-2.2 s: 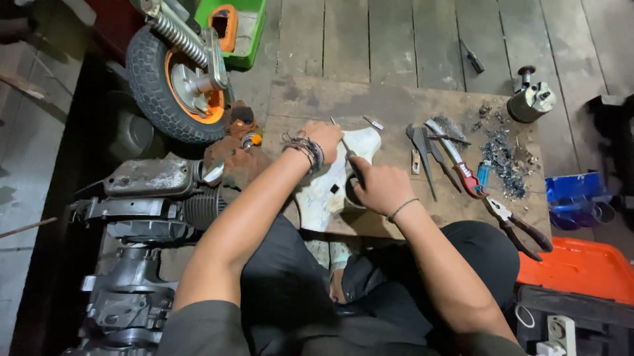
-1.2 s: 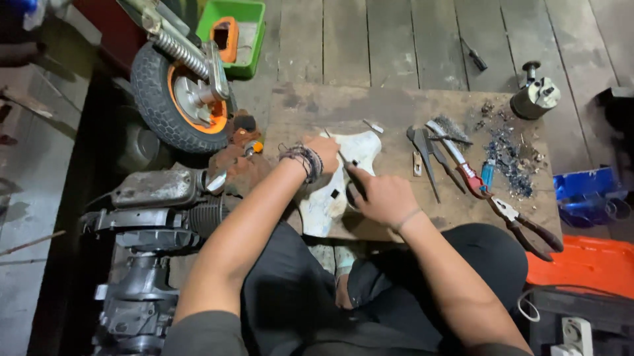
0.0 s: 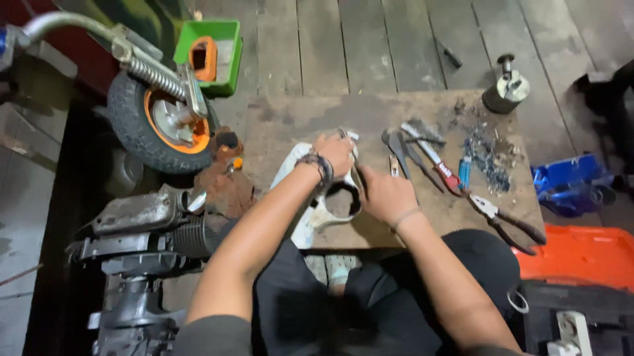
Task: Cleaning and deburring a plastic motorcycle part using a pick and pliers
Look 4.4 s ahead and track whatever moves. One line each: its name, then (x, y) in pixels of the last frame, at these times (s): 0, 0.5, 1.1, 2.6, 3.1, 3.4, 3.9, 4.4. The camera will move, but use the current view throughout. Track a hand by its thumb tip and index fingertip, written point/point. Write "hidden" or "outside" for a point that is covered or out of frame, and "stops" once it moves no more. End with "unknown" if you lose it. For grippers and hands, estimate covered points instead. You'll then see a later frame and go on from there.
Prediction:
dark-handled metal pick: (357, 170) (350, 172) (327, 175) (312, 174) (334, 182) (347, 182) (356, 170) (356, 176)
left hand: (352, 157)/(351, 147) (338, 154)/(337, 154) (320, 161)/(324, 157) (312, 166)/(315, 151) (334, 177)/(331, 161) (337, 176)/(341, 157) (342, 160)/(352, 150) (348, 162)/(352, 160)
right hand: (362, 190)/(361, 171) (356, 194)/(357, 170) (329, 201)/(331, 175) (320, 200)/(316, 172) (339, 210)/(339, 181) (351, 208)/(356, 183) (362, 193)/(362, 171) (360, 200)/(358, 177)

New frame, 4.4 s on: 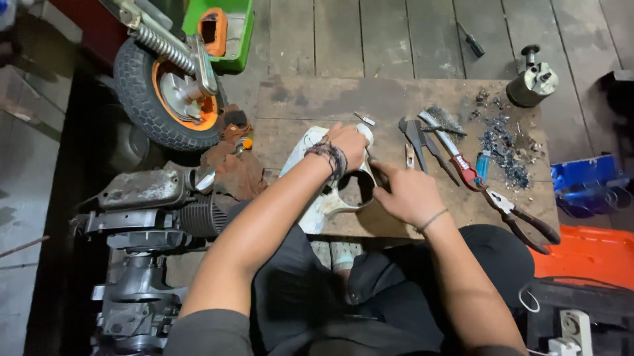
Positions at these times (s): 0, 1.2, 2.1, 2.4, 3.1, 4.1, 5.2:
dark-handled metal pick: (372, 165) (332, 162) (326, 163) (334, 162) (371, 164) (357, 169) (316, 165)
left hand: (361, 150)/(366, 148) (326, 143)/(327, 139) (320, 150)/(323, 145) (326, 146)/(327, 145) (363, 143)/(359, 144) (346, 146)/(350, 149) (308, 149)/(317, 146)
right hand: (375, 191)/(374, 166) (334, 185)/(338, 160) (331, 188)/(326, 160) (338, 187)/(333, 161) (374, 181)/(369, 160) (366, 190)/(362, 169) (322, 198)/(322, 168)

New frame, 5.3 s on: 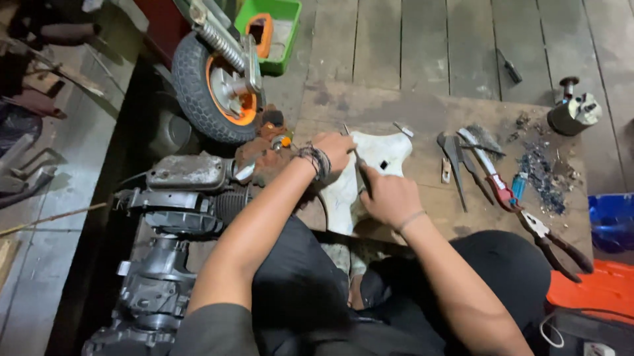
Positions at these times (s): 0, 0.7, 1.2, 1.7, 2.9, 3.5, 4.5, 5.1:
dark-handled metal pick: (360, 165) (399, 168) (410, 167) (403, 173) (362, 171) (362, 166) (408, 176) (396, 176)
left hand: (348, 152)/(354, 148) (382, 160)/(385, 156) (396, 158)/(398, 149) (387, 159)/(394, 153) (353, 157)/(359, 156) (350, 154)/(357, 151) (392, 164)/(396, 158) (383, 158)/(386, 158)
right hand: (363, 194)/(364, 167) (401, 189)/(399, 170) (412, 192)/(410, 169) (401, 196)/(403, 173) (363, 199)/(361, 169) (364, 195)/(363, 164) (408, 196)/(408, 173) (395, 199)/(399, 173)

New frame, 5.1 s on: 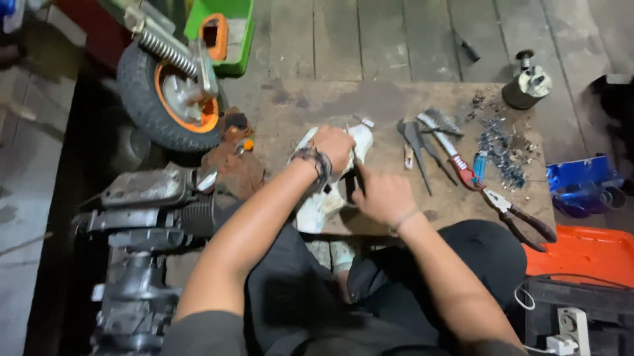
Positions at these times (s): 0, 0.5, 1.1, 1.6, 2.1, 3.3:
dark-handled metal pick: (356, 169) (340, 170) (312, 162) (320, 161) (346, 160) (361, 173)
left hand: (346, 151)/(351, 150) (328, 151)/(335, 150) (307, 150)/(316, 144) (312, 148)/(322, 143) (331, 144)/(336, 145) (351, 149)/(354, 149)
right hand: (355, 193)/(359, 166) (342, 189)/(346, 168) (318, 192)/(314, 159) (326, 185)/(323, 157) (350, 182)/(346, 154) (362, 191)/(359, 168)

